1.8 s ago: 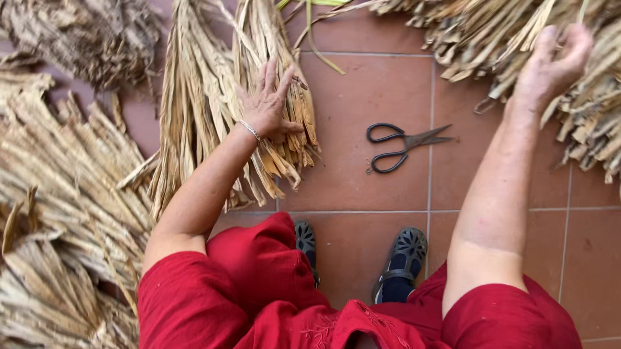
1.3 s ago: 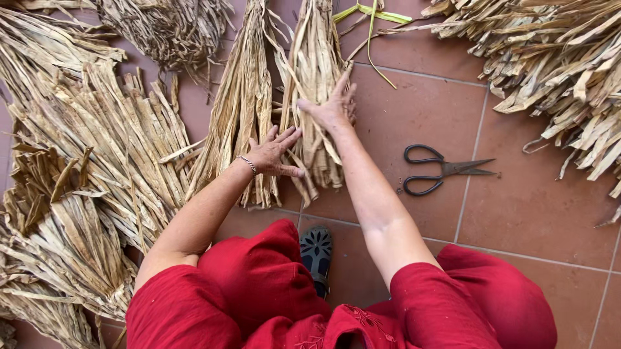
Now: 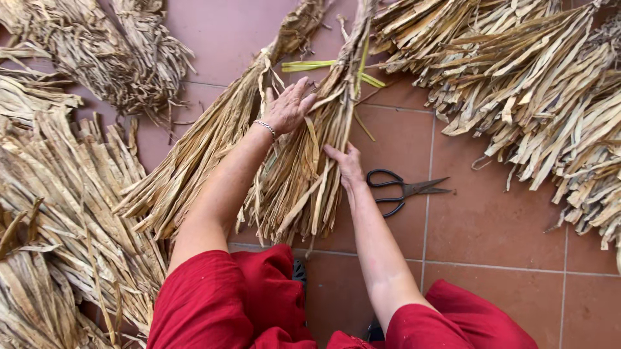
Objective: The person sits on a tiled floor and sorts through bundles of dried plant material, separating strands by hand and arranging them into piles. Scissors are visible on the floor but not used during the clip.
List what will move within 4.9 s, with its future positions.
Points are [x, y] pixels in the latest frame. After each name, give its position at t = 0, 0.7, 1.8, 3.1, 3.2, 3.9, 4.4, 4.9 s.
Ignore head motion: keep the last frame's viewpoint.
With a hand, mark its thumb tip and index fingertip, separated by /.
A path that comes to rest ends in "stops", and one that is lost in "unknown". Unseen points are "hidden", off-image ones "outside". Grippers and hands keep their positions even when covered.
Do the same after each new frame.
pale tied bundle of dried stalks: [312, 150] [440, 125] [555, 210] outside outside [507, 152] [502, 172] [456, 184]
dried stalk bundle with a dark neck: hidden hidden [413, 92] [488, 110] [501, 143] [592, 288] stops
left hand: [310, 102]/[306, 85] [269, 101]/[269, 79] [437, 48]/[441, 40] [503, 100]/[507, 76] [535, 122]/[536, 98] [446, 183]/[446, 140] [443, 197]/[452, 181] [396, 189]/[396, 182]
right hand: [328, 146]/[330, 138] [453, 140]/[463, 129] [542, 185]/outside [608, 149]/[612, 148] outside [531, 217]/[542, 207] [501, 206]/[505, 208] [488, 203]/[494, 200]

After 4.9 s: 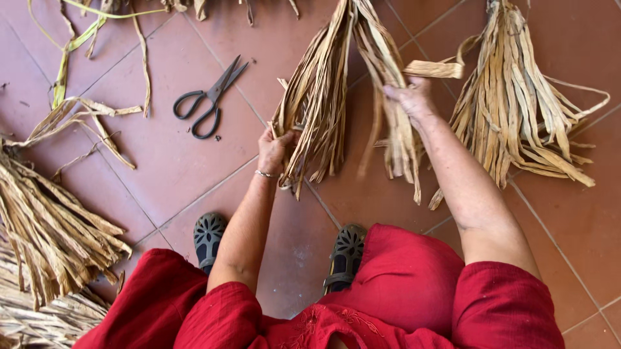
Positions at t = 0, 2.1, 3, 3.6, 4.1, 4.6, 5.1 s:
pale tied bundle of dried stalks: [335, 92] [350, 133] stops
slender golden bundle of dried stalks: [47, 223] [65, 233] [99, 220] [118, 205] [158, 207] [176, 219] [176, 219]
left hand: [291, 130]/[289, 123] [78, 222]/[41, 226] [155, 240]/[164, 233] [165, 230]/[180, 221] [180, 221]/[194, 220] [140, 208]/[177, 198] [119, 211]/[157, 209]
right hand: [384, 89]/[397, 80] [344, 128]/[357, 102] [165, 168]/[181, 155] [208, 154]/[227, 147] [228, 163]/[232, 154] [274, 127]/[306, 110] [199, 142]/[193, 159]

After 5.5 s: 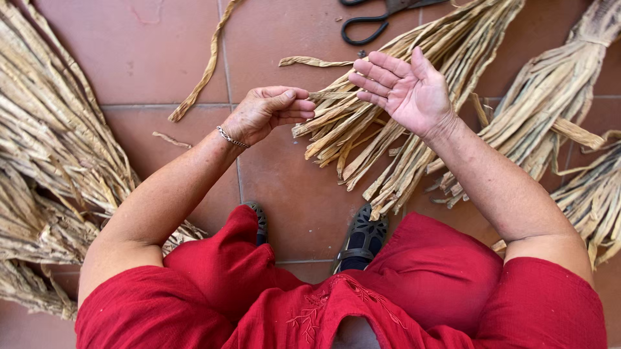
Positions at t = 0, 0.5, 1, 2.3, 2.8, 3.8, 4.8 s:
large bundle of long dried stalks: [53, 121] [53, 121] [53, 121] [109, 120] outside outside outside
thick fan-shaped bundle of dried stalks: [34, 213] [34, 213] [34, 213] [36, 178] [129, 78] [252, 35] [348, 49]
left hand: [290, 88]/[305, 93] [287, 109]/[289, 99] [182, 175]/[135, 159] [179, 214]/[155, 219] [302, 60]/[312, 70] [236, 83]/[202, 2] outside
right hand: [422, 43]/[370, 53] [348, 97]/[339, 71] [436, 120]/[417, 107] [432, 136]/[419, 121] [405, 154]/[394, 123] [397, 60]/[393, 18] [435, 38]/[441, 31]

